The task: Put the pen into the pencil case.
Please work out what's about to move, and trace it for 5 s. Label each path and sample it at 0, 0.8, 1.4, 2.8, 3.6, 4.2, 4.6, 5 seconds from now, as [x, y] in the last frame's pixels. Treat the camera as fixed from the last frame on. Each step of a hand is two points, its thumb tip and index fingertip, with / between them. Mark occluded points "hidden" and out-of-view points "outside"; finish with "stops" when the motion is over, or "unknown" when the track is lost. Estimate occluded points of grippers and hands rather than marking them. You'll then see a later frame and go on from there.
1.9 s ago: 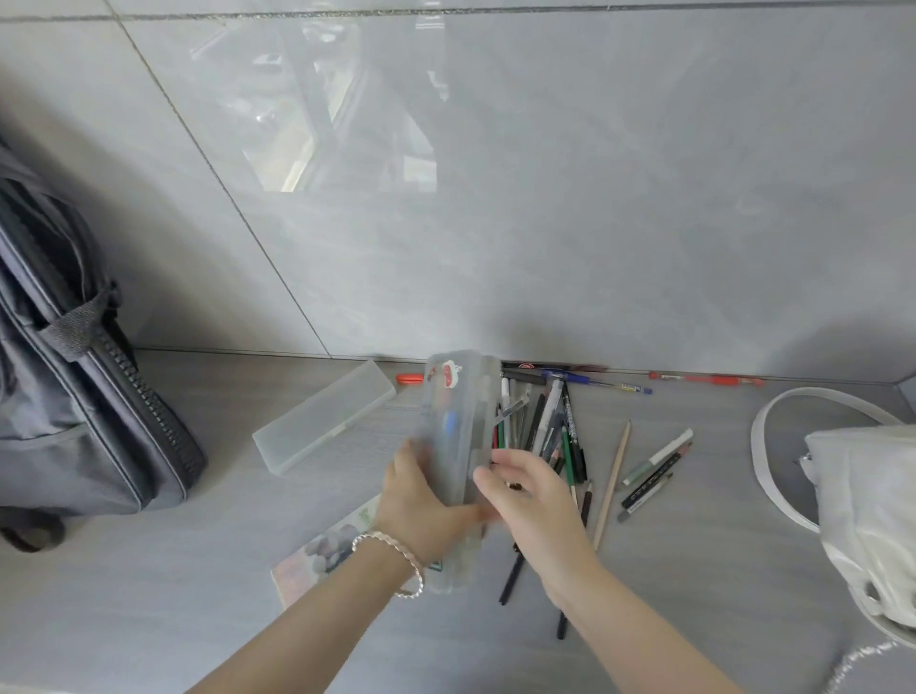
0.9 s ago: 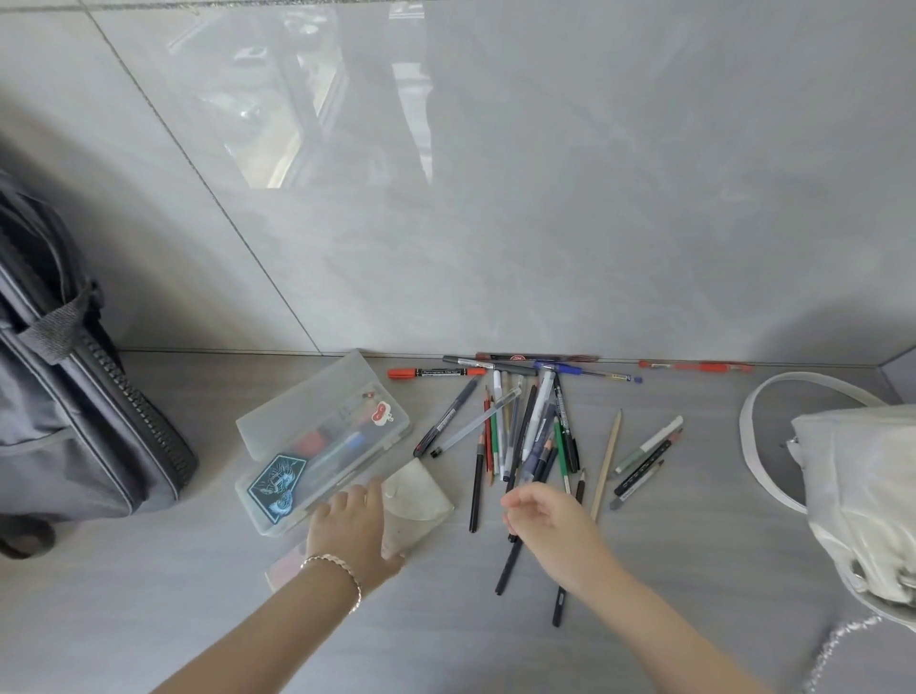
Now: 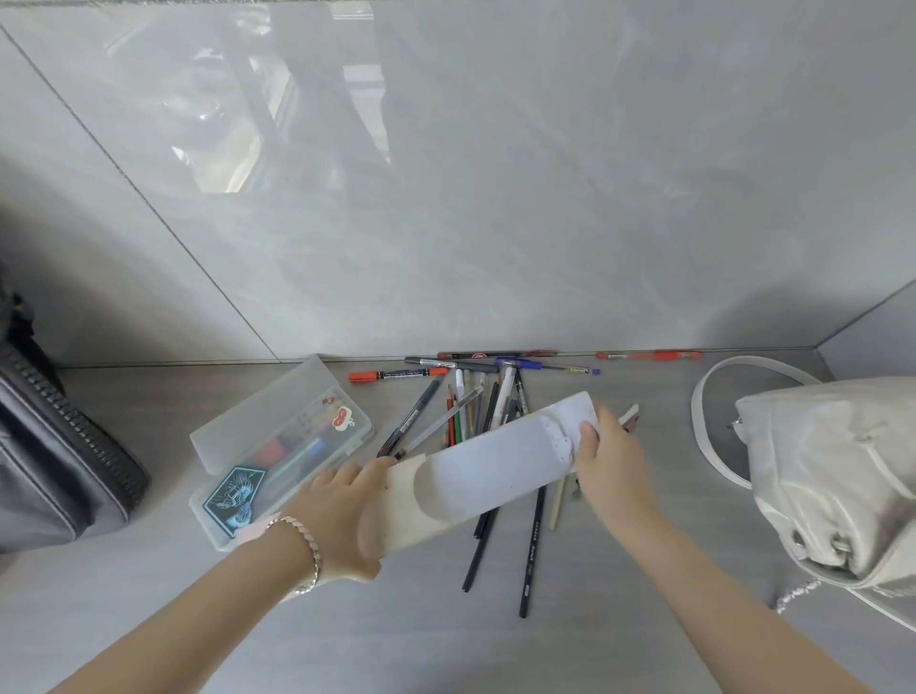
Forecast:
cream printed pencil case: [408, 501] [441, 449] [482, 341] [444, 394] [423, 418] [381, 374] [347, 363] [336, 389]
white and green pen: [628, 415] [588, 432] hidden [585, 337] [469, 415] [426, 380] [393, 376] [391, 388]
red gel pen: [650, 355] [650, 355] [651, 342] [583, 353] [455, 424] [404, 400] [377, 393] [380, 400]
blue gel pen: [548, 366] [548, 366] [548, 366] [548, 366] [548, 366] [517, 356] [478, 370] [510, 334]
grey capped gel pen: [449, 363] [449, 363] [449, 363] [449, 363] [449, 363] [449, 363] [456, 340] [459, 324]
left hand: [387, 565]/[398, 451] [418, 434]/[414, 468] [437, 398]/[437, 426] [432, 405]/[430, 437] [416, 416]/[414, 450] [362, 403]/[364, 434] [336, 393]/[348, 420] [340, 397]/[349, 424]
right hand: [589, 420]/[580, 402] [598, 410]/[610, 404] [652, 353]/[654, 349] [592, 348]/[585, 348] [490, 376]/[482, 377] [532, 369]/[527, 358] [498, 371]/[488, 356] [494, 345]/[500, 349]

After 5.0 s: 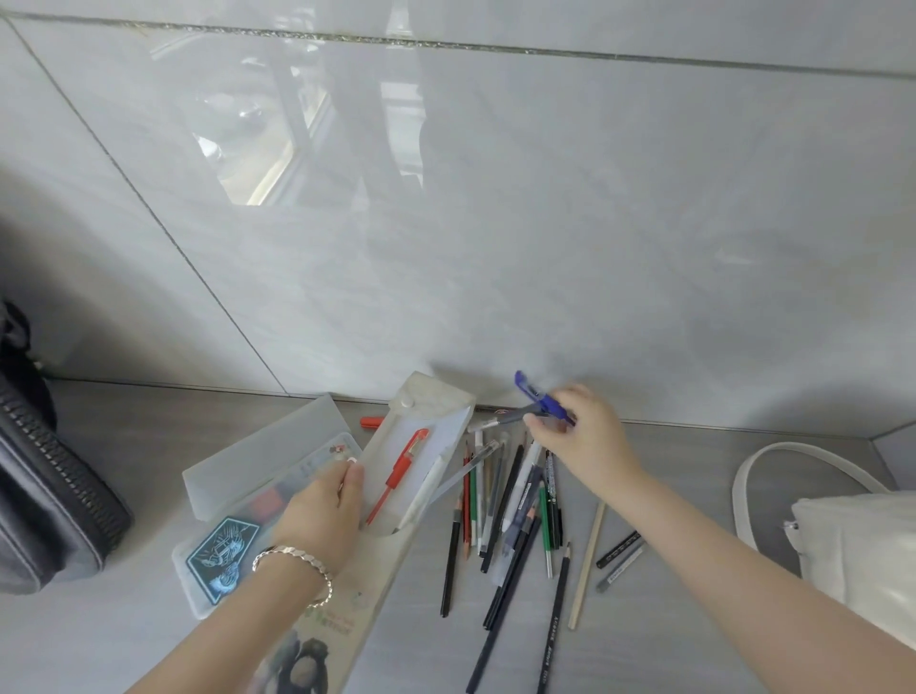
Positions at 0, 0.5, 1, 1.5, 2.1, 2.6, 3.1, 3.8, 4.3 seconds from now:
cream printed pencil case: [369, 547] [439, 586] [422, 584] [393, 557] [391, 565] [405, 588] [382, 587] [309, 532] [315, 550]
white and green pen: [422, 492] [450, 512] [481, 533] [445, 509] [444, 513] hidden hidden hidden hidden
red gel pen: [398, 472] [468, 515] [456, 500] [419, 482] [420, 486] [449, 503] hidden hidden hidden
blue gel pen: [545, 401] [548, 483] [478, 527] [438, 492] [439, 501] [441, 511] [442, 523] [345, 450] [348, 471]
grey capped gel pen: [508, 416] hidden [479, 532] [428, 478] [430, 495] [450, 563] hidden hidden hidden
red and white refill packet: [534, 410] [534, 410] [534, 410] [510, 416] [518, 405] [501, 507] [434, 497] [338, 444] [340, 456]
red capped marker: [374, 422] [374, 422] [374, 422] [374, 422] [374, 422] [374, 422] [374, 422] [395, 436] [412, 484]
black gel pen: [437, 454] [437, 454] [437, 454] [437, 454] [437, 454] [437, 454] [437, 454] [437, 454] [420, 501]
frosted translucent pen: [464, 474] [464, 474] [464, 474] [464, 474] [464, 474] [464, 474] [464, 474] [464, 474] [421, 513]
left hand: [352, 456]/[358, 485] [429, 482]/[422, 529] [413, 483]/[410, 525] [377, 469]/[381, 503] [380, 474]/[383, 511] [408, 487]/[402, 524] [380, 487]/[386, 524] [287, 449]/[292, 488] [286, 463]/[294, 504]
right hand: [526, 413]/[532, 417] [515, 444]/[524, 420] [508, 453]/[489, 441] [554, 433]/[533, 412] [564, 434]/[560, 425] [557, 462]/[552, 490] [497, 394]/[484, 385] [435, 436]/[424, 431] [466, 496]/[450, 473]

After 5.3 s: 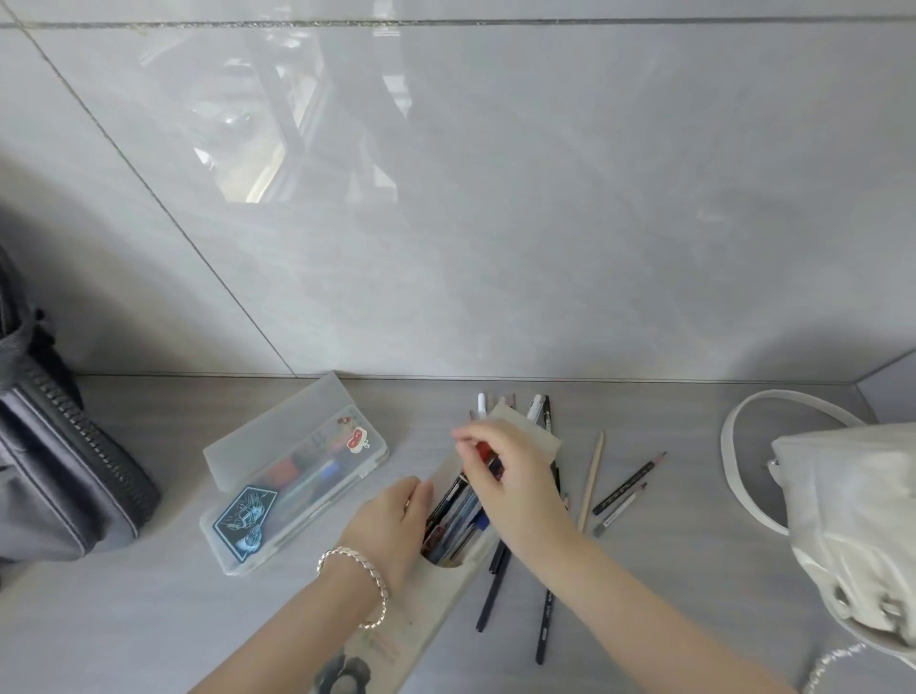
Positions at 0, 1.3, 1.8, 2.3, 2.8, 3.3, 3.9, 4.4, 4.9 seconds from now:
cream printed pencil case: [426, 577] [366, 533] [379, 544] [399, 548] [396, 560] [407, 578] [414, 574] [434, 589] [430, 589]
red gel pen: hidden [379, 442] [391, 453] [418, 453] [421, 458] hidden hidden hidden hidden
red and white refill packet: [461, 527] [423, 457] [436, 473] [449, 479] [450, 487] [451, 528] [463, 502] [465, 558] [477, 533]
red capped marker: [461, 484] [385, 449] [402, 459] [425, 461] [430, 466] hidden hidden hidden hidden
black gel pen: [447, 512] [390, 456] [408, 466] [433, 474] [431, 488] hidden hidden hidden hidden
white marker pen: [535, 411] [523, 436] [533, 440] [492, 396] [490, 496] [452, 508] [450, 496] [463, 525] [474, 503]
clear pen with dark tip: hidden [627, 434] [625, 401] [546, 438] [540, 466] [527, 478] [593, 408] [518, 491] [481, 515]
left hand: [422, 474]/[414, 514] [351, 440]/[362, 471] [364, 456]/[369, 494] [391, 457]/[398, 496] [393, 464]/[391, 507] [408, 476]/[404, 519] [409, 472]/[411, 515] [434, 484]/[431, 530] [427, 482]/[429, 527]
right hand: [453, 442]/[443, 437] [543, 427]/[521, 421] [558, 420]/[530, 417] [508, 432]/[503, 420] [498, 499]/[495, 496] [487, 468]/[466, 434] [581, 439]/[567, 444] [464, 491]/[464, 497] [462, 488]/[483, 429]

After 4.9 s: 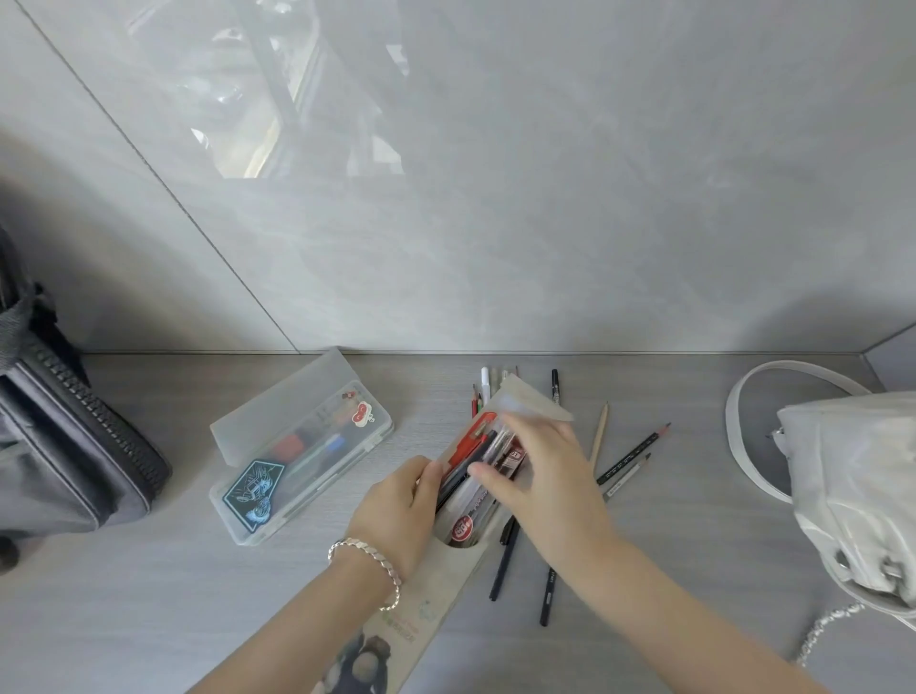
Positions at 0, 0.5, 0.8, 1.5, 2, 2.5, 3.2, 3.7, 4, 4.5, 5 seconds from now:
cream printed pencil case: [437, 555] [397, 531] [389, 533] [389, 550] [392, 547] [434, 557] [420, 552] [350, 514] [342, 516] [381, 533] [401, 542]
red and white refill packet: [482, 501] [447, 463] [440, 469] [442, 483] [442, 472] [485, 511] [469, 506] [400, 436] [392, 437] [438, 479] [458, 493]
white marker pen: [479, 472] [428, 454] [420, 461] [421, 475] [420, 465] hidden hidden hidden hidden hidden hidden
clear pen with dark tip: [487, 484] [435, 468] [428, 473] hidden hidden hidden hidden hidden hidden hidden hidden
black marker pen: [555, 389] [558, 420] [571, 412] [507, 465] [529, 382] [486, 444] [443, 460] [356, 434] [348, 438] [403, 452] [429, 457]
translucent lead refill case: [523, 442] [523, 442] [523, 442] [530, 427] [554, 398] [485, 468] [448, 495] [373, 452] [365, 455] [409, 478] hidden
white gel pen: [485, 384] [485, 384] [485, 384] [485, 384] [485, 384] [485, 384] [485, 384] [468, 410] [499, 422] [456, 385] [466, 446]
gold gel pen: [498, 420] [498, 420] [498, 420] [498, 420] [498, 420] hidden hidden [492, 458] [483, 440] [462, 400] [443, 467]
clear gel pen with black tip: hidden hidden [488, 421] [488, 421] [488, 421] [488, 421] [488, 421] [488, 421] [488, 421] [488, 421] [513, 430]
left hand: [433, 453]/[435, 496] [383, 448]/[387, 487] [375, 452]/[382, 491] [374, 464]/[377, 506] [371, 457]/[379, 496] [426, 456]/[429, 494] [407, 456]/[413, 496] [323, 433]/[335, 467] [314, 435]/[326, 469] [369, 445]/[375, 485] [393, 451]/[398, 490]
right hand: [467, 458]/[488, 400] [558, 399]/[567, 389] [569, 390]/[557, 387] [530, 445]/[513, 448] [530, 388]/[530, 392] [473, 416]/[489, 377] [467, 433]/[456, 419] [477, 394]/[493, 408] [493, 404]/[501, 416] [466, 385]/[465, 392] [468, 407]/[468, 390]

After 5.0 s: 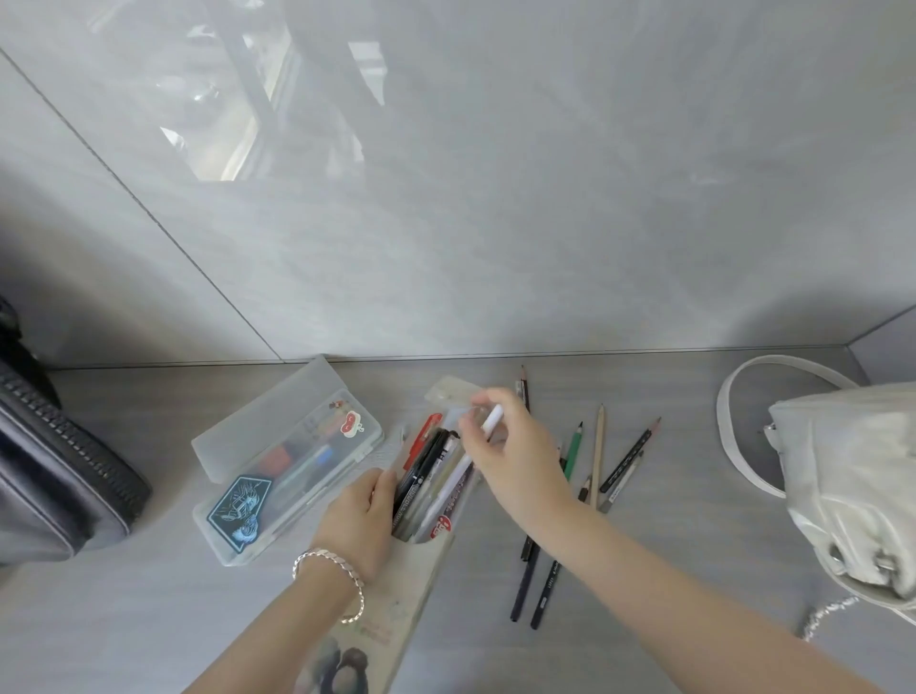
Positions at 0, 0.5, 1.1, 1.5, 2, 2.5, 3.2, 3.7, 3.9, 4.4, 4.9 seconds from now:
cream printed pencil case: [395, 558] [366, 535] [377, 550] [399, 573] [418, 587] [445, 579] [470, 594] [451, 581] [451, 572] [448, 563] [446, 571]
red and white refill packet: [452, 504] [422, 462] [437, 478] [459, 511] hidden hidden hidden hidden hidden hidden hidden
black marker pen: [421, 469] [377, 452] [396, 467] [417, 489] [442, 495] [473, 485] [499, 482] [488, 481] [489, 468] [471, 462] [475, 474]
white gel pen: [461, 468] [404, 461] [424, 481] [452, 510] [476, 528] [510, 540] [536, 560] [522, 542] [526, 530] [514, 511] [522, 522]
gold gel pen: [437, 479] [394, 463] [410, 478] [429, 500] [447, 512] [483, 503] [488, 505] [492, 506] [492, 494] [480, 474] [486, 487]
clear gel pen with black tip: [506, 445] [522, 440] [508, 432] [513, 483] [495, 544] [530, 555] [537, 566] [542, 575] [542, 561] [534, 537] [539, 546]
left hand: [384, 463]/[390, 503] [343, 449]/[350, 490] [361, 460]/[370, 501] [382, 483]/[387, 527] [407, 488]/[410, 530] [430, 474]/[433, 521] [501, 483]/[476, 501] [457, 464]/[452, 506] [449, 452]/[443, 504] [436, 450]/[435, 500] [440, 455]/[434, 507]
right hand: [460, 416]/[460, 399] [512, 407]/[514, 399] [506, 406]/[534, 344] [499, 446]/[532, 391] [477, 497]/[499, 447] [550, 441]/[555, 391] [511, 470]/[537, 426] [514, 452]/[506, 415] [528, 441]/[534, 413] [534, 467]/[537, 439] [544, 475]/[541, 440]

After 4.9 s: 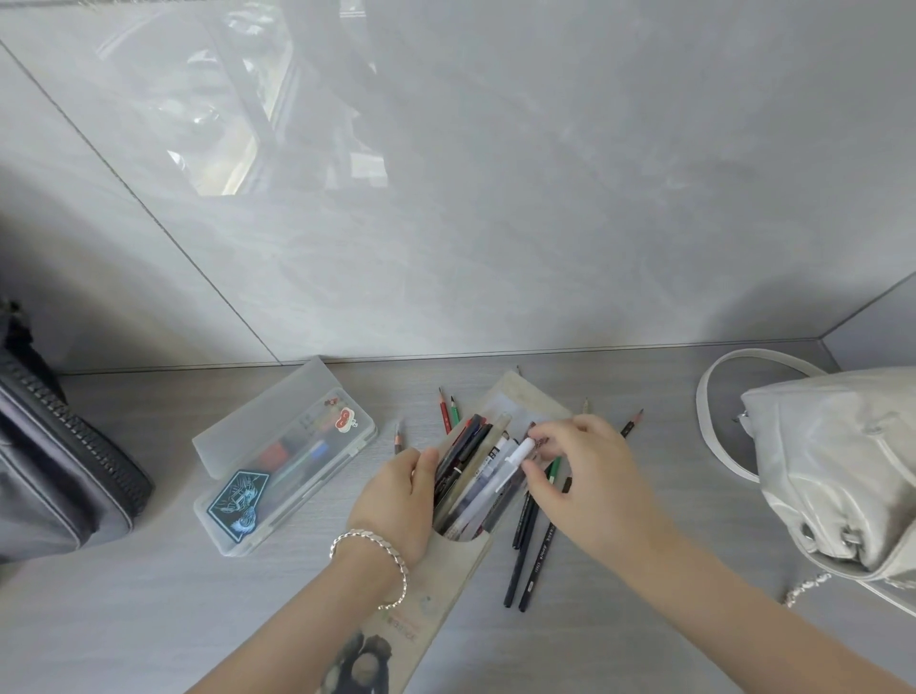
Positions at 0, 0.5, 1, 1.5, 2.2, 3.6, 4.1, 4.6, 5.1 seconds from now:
cream printed pencil case: [434, 548] [454, 543] [483, 516] [475, 481] [483, 474] [473, 507] [464, 500] [469, 497] [463, 489]
red and white refill packet: hidden [545, 435] [595, 436] hidden hidden hidden hidden hidden hidden
black marker pen: [461, 458] [477, 446] [513, 441] [533, 430] hidden hidden hidden hidden hidden
white gel pen: [494, 484] [505, 477] [547, 456] hidden hidden hidden hidden hidden hidden
gold gel pen: [472, 472] [487, 459] hidden hidden hidden hidden hidden hidden hidden
clear gel pen with black tip: [505, 498] [520, 493] [547, 488] hidden hidden hidden hidden hidden hidden
left hand: [428, 440]/[423, 488] [447, 435]/[444, 482] [501, 571]/[435, 437] [440, 594]/[411, 479] [485, 535]/[448, 438] [453, 566]/[438, 457] [466, 549]/[438, 443] [465, 547]/[438, 442] [471, 557]/[435, 456]
right hand: [524, 456]/[522, 424] [504, 425]/[494, 417] [536, 409]/[545, 402] [568, 374]/[605, 386] [539, 400]/[563, 389] [526, 471]/[529, 448] [511, 466]/[513, 405] [531, 478]/[520, 459] [541, 466]/[523, 456]

